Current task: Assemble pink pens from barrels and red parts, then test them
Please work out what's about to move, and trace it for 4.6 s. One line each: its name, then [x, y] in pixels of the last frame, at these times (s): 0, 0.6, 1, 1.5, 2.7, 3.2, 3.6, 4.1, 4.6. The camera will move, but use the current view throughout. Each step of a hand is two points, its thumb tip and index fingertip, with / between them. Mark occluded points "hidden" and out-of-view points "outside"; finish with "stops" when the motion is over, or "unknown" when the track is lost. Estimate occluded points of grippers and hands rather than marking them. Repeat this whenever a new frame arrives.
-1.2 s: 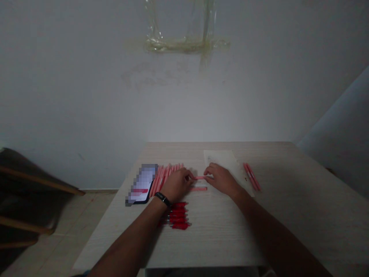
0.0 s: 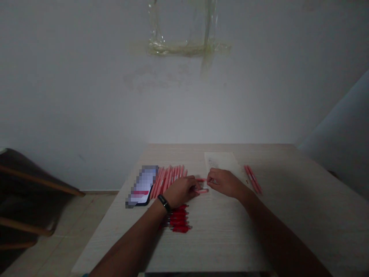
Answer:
right hand: [210, 183]/[210, 184] [208, 192]/[207, 192] [205, 192]/[206, 192] [204, 192]/[206, 192] [212, 184]/[211, 184] [211, 184]/[210, 183] [209, 183]/[210, 183] [211, 180]/[212, 181] [207, 193]/[207, 191]

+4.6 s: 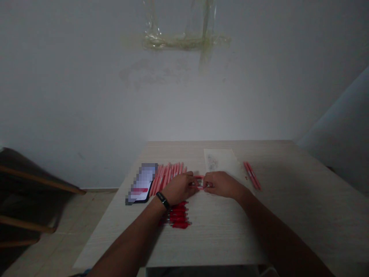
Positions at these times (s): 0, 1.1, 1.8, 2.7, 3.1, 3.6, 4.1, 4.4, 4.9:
left hand: [198, 189]/[199, 188] [199, 191]/[200, 188] [202, 192]/[202, 191] [198, 186]/[199, 187] [194, 181]/[195, 183] [190, 179]/[190, 181] stops
right hand: [206, 189]/[206, 188] [207, 188]/[207, 188] [213, 181]/[212, 181] [204, 186]/[205, 185] [204, 183]/[204, 182] [204, 180]/[206, 181] stops

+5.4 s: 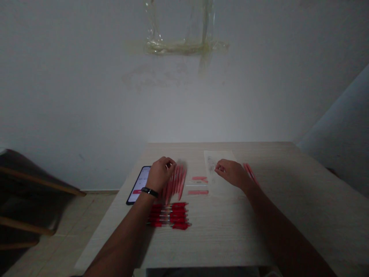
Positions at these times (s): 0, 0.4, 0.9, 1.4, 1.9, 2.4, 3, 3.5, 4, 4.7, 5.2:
left hand: [175, 164]/[175, 167] [176, 165]/[176, 168] [178, 167]/[179, 169] [185, 174]/[186, 176] [187, 174]/[188, 175] [182, 171]/[183, 172] [188, 181]/[189, 181] [188, 181]/[189, 182] [191, 179]/[192, 181] stops
right hand: [218, 170]/[219, 171] [221, 170]/[221, 172] [219, 170]/[220, 172] [212, 176]/[212, 178] [210, 177]/[211, 178] [212, 173]/[213, 175] [208, 181]/[209, 182] [208, 180]/[208, 180] [205, 180]/[205, 180] [205, 181]/[204, 181] [201, 181]/[203, 181]

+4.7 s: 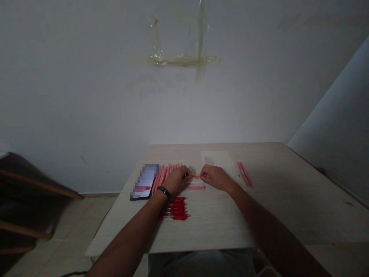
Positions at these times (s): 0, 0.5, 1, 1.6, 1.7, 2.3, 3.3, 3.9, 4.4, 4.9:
long pink pen barrel: [197, 188] [197, 188] [197, 188] [197, 188] [197, 188] [197, 188] [197, 188] [198, 189] [195, 178] [197, 176]
left hand: [190, 177]/[191, 178] [192, 177]/[193, 178] [195, 177]/[195, 176] [199, 185]/[200, 179] [198, 184]/[200, 179] [195, 182]/[196, 181] [197, 182]/[198, 180] [197, 191]/[199, 187] [197, 181]/[196, 180] [197, 181]/[197, 179]
right hand: [202, 178]/[202, 178] [199, 178]/[200, 178] [198, 177]/[197, 177] [203, 176]/[203, 176] [202, 176]/[202, 177] [203, 177]/[204, 175] [206, 176]/[203, 176] [204, 175]/[205, 175] [203, 170]/[206, 168] [199, 175]/[201, 174]

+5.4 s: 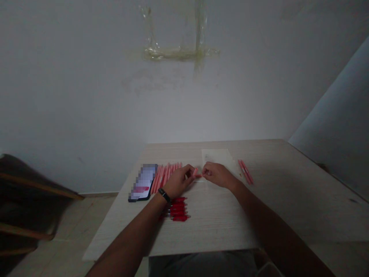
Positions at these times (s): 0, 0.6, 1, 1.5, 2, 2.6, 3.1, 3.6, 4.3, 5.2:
long pink pen barrel: [194, 174] [194, 173] [194, 173] [194, 175] [192, 171] [198, 184] [199, 187] stops
thin white pen refill: [198, 182] [198, 182] [198, 182] [198, 182] [198, 182] hidden hidden [195, 177] [189, 172] [191, 175]
left hand: [198, 177]/[196, 176] [197, 176]/[196, 176] [196, 174]/[195, 174] [196, 177]/[196, 178] [195, 174]/[195, 174] [202, 184]/[202, 182] [198, 185]/[199, 185] [193, 178]/[195, 179] [189, 174]/[188, 174] [188, 176]/[190, 176]
right hand: [204, 175]/[204, 176] [202, 175]/[196, 165] [202, 175]/[194, 163] [204, 170]/[199, 171] [203, 178]/[203, 178] [204, 179]/[205, 178] [206, 176]/[206, 176] [199, 177]/[199, 176] [199, 180]/[199, 180] [203, 172]/[203, 173]

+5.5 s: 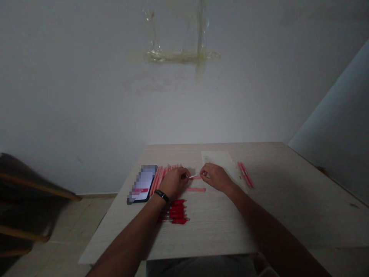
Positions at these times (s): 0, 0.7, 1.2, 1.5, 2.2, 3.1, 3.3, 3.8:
pink pen barrel with clip: [197, 178] [197, 178] [197, 178] [197, 177] [203, 167] [204, 167] [204, 168] [200, 172]
right hand: [202, 175]/[202, 176] [202, 176]/[202, 176] [200, 176]/[200, 175] [200, 178]/[199, 176] [207, 167]/[206, 167] [208, 167]/[206, 167] [208, 168]/[205, 168] [205, 172]/[203, 172]

